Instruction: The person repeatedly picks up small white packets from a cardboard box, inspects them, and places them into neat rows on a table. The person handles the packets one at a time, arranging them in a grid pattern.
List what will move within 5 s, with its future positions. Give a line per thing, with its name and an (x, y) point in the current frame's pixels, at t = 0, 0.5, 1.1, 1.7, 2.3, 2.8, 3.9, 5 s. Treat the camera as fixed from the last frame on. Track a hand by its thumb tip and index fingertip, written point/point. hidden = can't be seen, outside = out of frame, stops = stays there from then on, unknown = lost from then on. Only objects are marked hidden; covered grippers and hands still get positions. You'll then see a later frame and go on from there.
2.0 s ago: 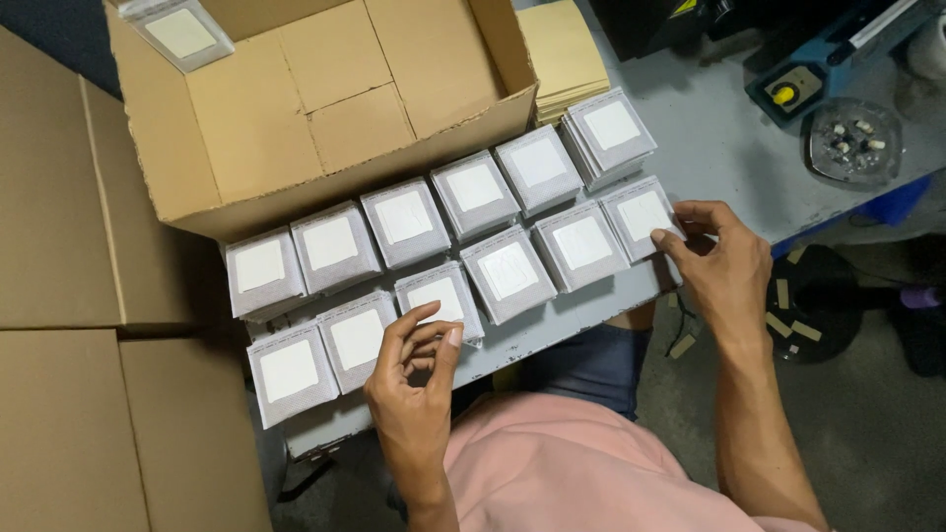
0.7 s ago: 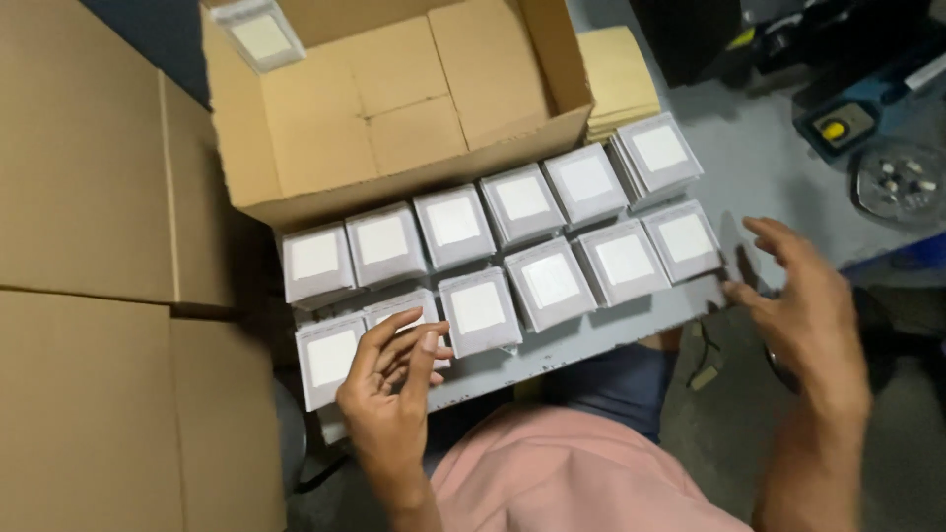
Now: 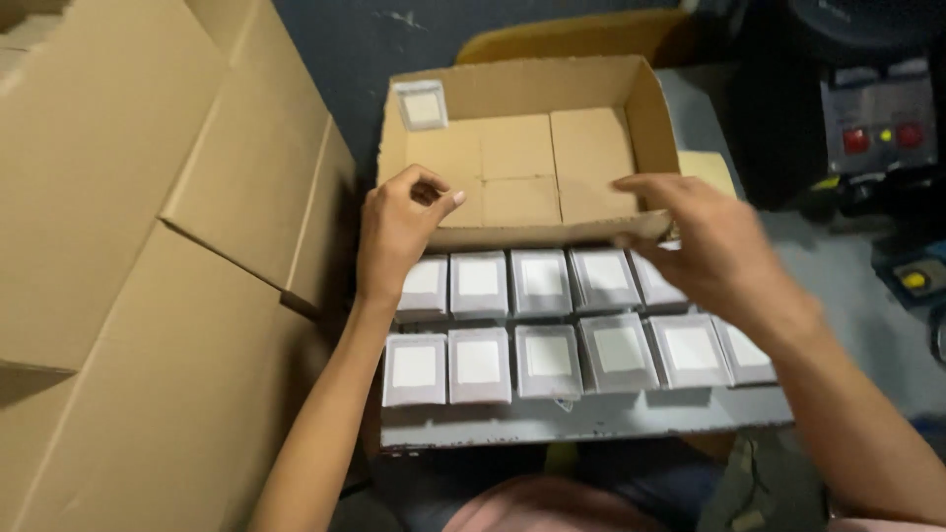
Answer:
small bunch of white packets: (423, 106) (423, 106) (427, 105) (428, 102) (422, 75) (507, 165) (523, 373) (542, 379)
left hand: (459, 198)/(446, 198) (414, 143)/(416, 143) (392, 94)/(397, 88) (393, 75)/(397, 81) (397, 63)/(394, 62) (458, 152)/(460, 149) (496, 346)/(497, 355) (516, 381)/(486, 341)
right hand: (621, 245)/(615, 186) (480, 179)/(471, 153) (445, 127)/(445, 89) (451, 120)/(443, 100) (478, 96)/(476, 69) (507, 182)/(515, 171) (537, 334)/(528, 339) (526, 349)/(537, 300)

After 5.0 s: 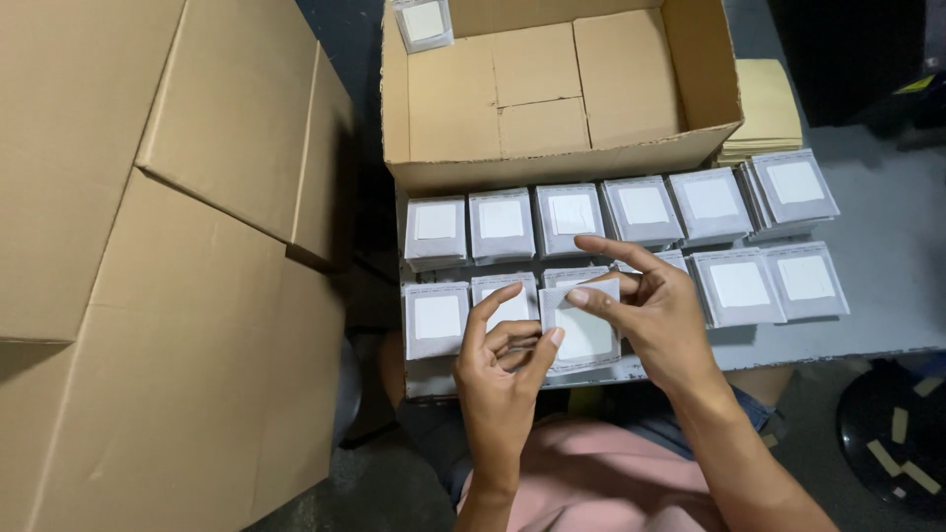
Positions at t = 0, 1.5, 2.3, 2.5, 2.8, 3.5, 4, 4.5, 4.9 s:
small bunch of white packets: (581, 327) (587, 301) (593, 318) (604, 329) (609, 322) (878, 262) (832, 268) (826, 272) (824, 274)
left hand: (558, 331)/(521, 289) (561, 335)/(533, 306) (586, 339)/(566, 318) (598, 346)/(580, 335) (603, 341)/(581, 329) (623, 340)/(614, 324) (629, 334)/(619, 320) (625, 335)/(618, 323) (623, 342)/(619, 328)
right hand: (568, 295)/(577, 239) (593, 321)/(599, 284) (613, 325)/(607, 313) (636, 303)/(627, 321) (630, 330)/(635, 290) (906, 275)/(940, 247) (857, 275)/(889, 248) (845, 278)/(878, 254) (845, 280)/(868, 261)

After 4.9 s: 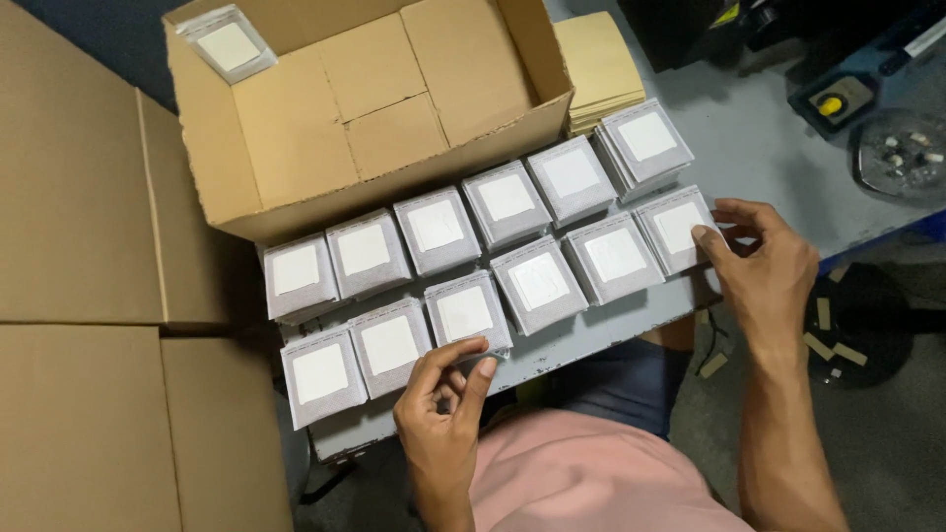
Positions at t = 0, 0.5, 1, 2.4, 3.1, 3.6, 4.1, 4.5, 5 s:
small bunch of white packets: (229, 46) (229, 46) (229, 46) (226, 43) (203, 29) (165, 39) (280, 176) (389, 309) (436, 349)
left hand: (487, 363)/(483, 347) (472, 365)/(467, 354) (344, 345)/(334, 310) (193, 29)/(185, 17) (141, 25)/(143, 14) outside (252, 214)/(245, 212) (343, 324)/(349, 334) (365, 330)/(396, 341)
right hand: (700, 230)/(717, 206) (698, 231)/(715, 207) (673, 189)/(683, 160) (256, 43)/(240, 27) (245, 31)/(243, 25) (224, 64)/(232, 54) (316, 199)/(327, 180) (409, 290)/(423, 290) (440, 285)/(449, 300)

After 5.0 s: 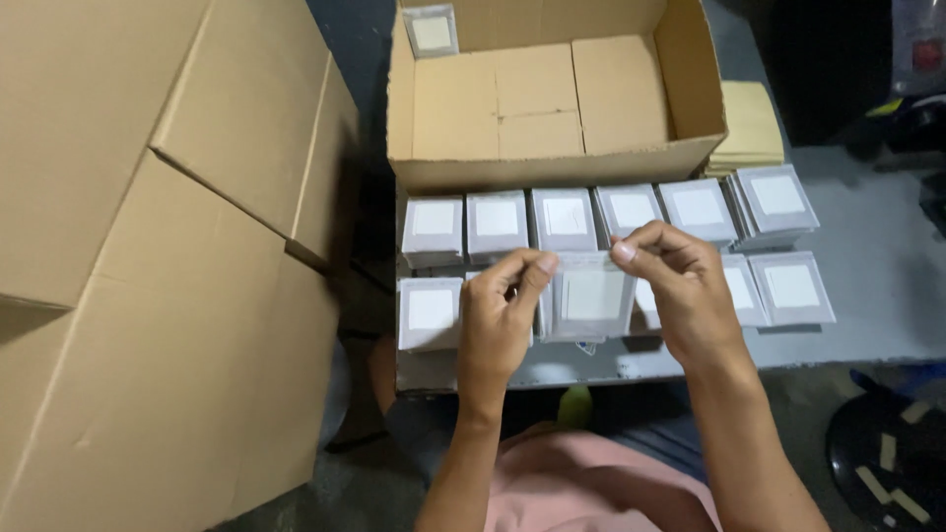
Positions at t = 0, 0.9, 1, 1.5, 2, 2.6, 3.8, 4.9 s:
small bunch of white packets: (588, 296) (591, 324) (581, 330) (575, 342) (586, 345) (575, 334) (608, 323) (803, 282)
left hand: (550, 254)/(564, 274) (566, 325)/(559, 332) (574, 327)/(556, 333) (557, 331)/(531, 286) (568, 328)/(564, 325) (543, 322)/(546, 326) (601, 348)/(563, 315) (599, 337)/(592, 327)
right hand: (612, 241)/(611, 258) (601, 313)/(608, 296) (593, 316)/(599, 302) (605, 333)/(598, 352) (590, 323)/(601, 290) (595, 321)/(598, 264) (624, 343)/(625, 321) (820, 293)/(849, 280)

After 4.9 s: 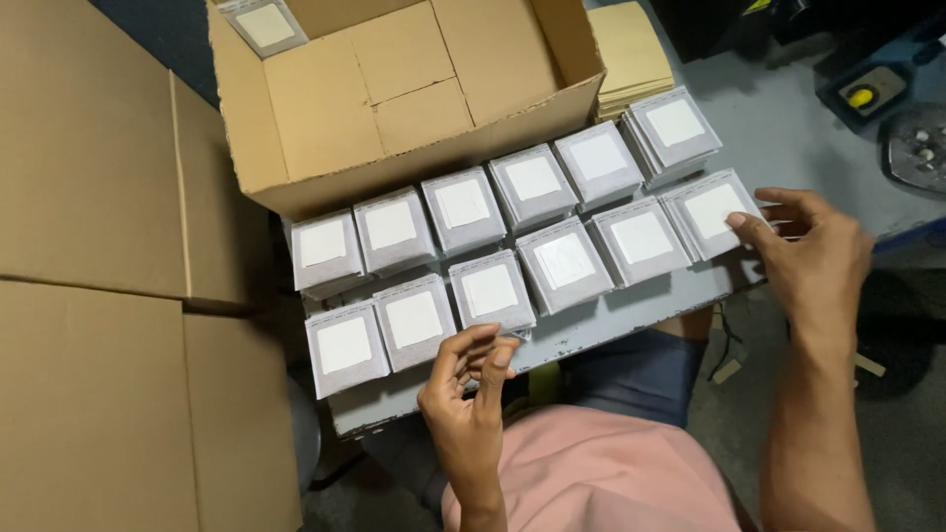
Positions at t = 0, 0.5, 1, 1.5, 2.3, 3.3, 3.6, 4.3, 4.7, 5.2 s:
small bunch of white packets: (265, 25) (265, 25) (265, 25) (265, 25) (255, 11) (271, 30) (301, 85) (397, 228) (412, 232) (447, 252)
left hand: (504, 346)/(499, 330) (504, 348)/(496, 331) (510, 352)/(492, 330) (366, 232)/(319, 179) (231, 33)/(231, 20) (223, 13)/(226, 0) (216, 49)/(215, 42) (312, 205)/(331, 197) (380, 268)/(343, 227) (423, 289)/(418, 277)
right hand: (733, 219)/(759, 197) (725, 222)/(759, 199) (756, 197)/(770, 186) (605, 168)/(601, 136) (374, 74)/(350, 35) (382, 109)/(358, 79) (400, 115)/(388, 86) (357, 147)/(374, 182) (431, 263)/(442, 263) (441, 262)/(443, 227)

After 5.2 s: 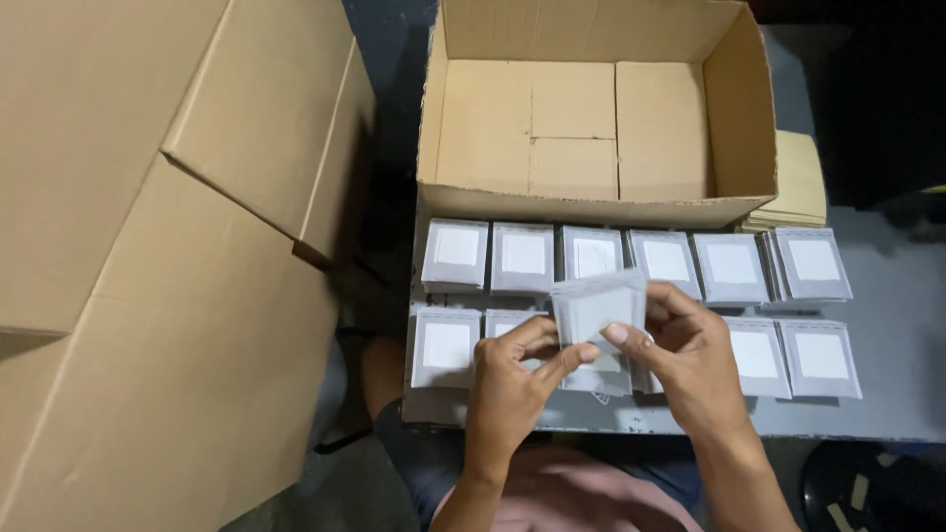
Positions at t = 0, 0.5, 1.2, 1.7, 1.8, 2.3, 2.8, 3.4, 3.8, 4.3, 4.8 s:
small bunch of white packets: (600, 315) (617, 336) (585, 338) (563, 336) (568, 340) (553, 363) (550, 359) (593, 306) (604, 306) (773, 336) (866, 345)
left hand: (599, 350)/(586, 333) (575, 324)/(577, 333) (558, 320)/(559, 324) (565, 357)/(555, 368) (567, 364)/(549, 382) (543, 371)/(542, 365) (542, 364)/(523, 332) (568, 340)/(526, 295) (567, 332)/(529, 288) (656, 367)/(635, 322) (656, 371)/(649, 346)
right hand: (610, 328)/(612, 294) (649, 348)/(615, 354) (579, 319)/(588, 267) (569, 322)/(582, 261) (571, 322)/(584, 265) (591, 334)/(603, 280) (595, 335)/(599, 297) (618, 324)/(627, 287) (598, 348)/(602, 339) (744, 365)/(740, 353) (857, 356)/(883, 345)

